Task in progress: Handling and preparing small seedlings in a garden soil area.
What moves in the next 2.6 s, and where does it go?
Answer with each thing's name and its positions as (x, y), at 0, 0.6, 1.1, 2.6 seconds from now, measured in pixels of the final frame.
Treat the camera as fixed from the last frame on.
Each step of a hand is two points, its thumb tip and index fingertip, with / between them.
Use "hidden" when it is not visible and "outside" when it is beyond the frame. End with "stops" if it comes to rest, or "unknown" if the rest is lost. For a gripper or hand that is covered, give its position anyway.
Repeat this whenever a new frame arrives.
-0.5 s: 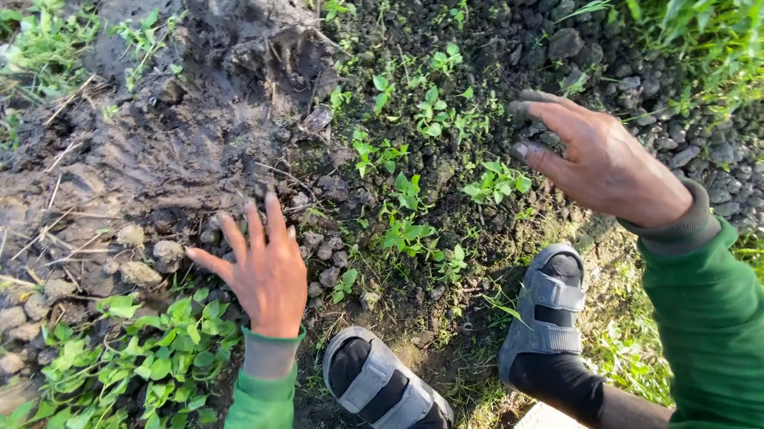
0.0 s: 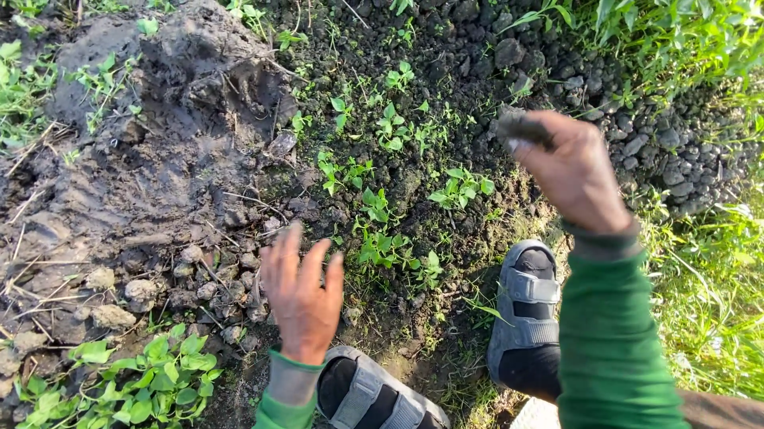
small green leafy seedling: (461, 188) (461, 188) (461, 186) (72, 370)
left hand: (339, 256)/(326, 242) (443, 203)/(445, 192) (451, 207)/(444, 198) (133, 347)/(125, 347)
right hand: (510, 145)/(503, 125) (477, 213)/(465, 198) (489, 208)/(477, 196) (186, 160)/(156, 135)

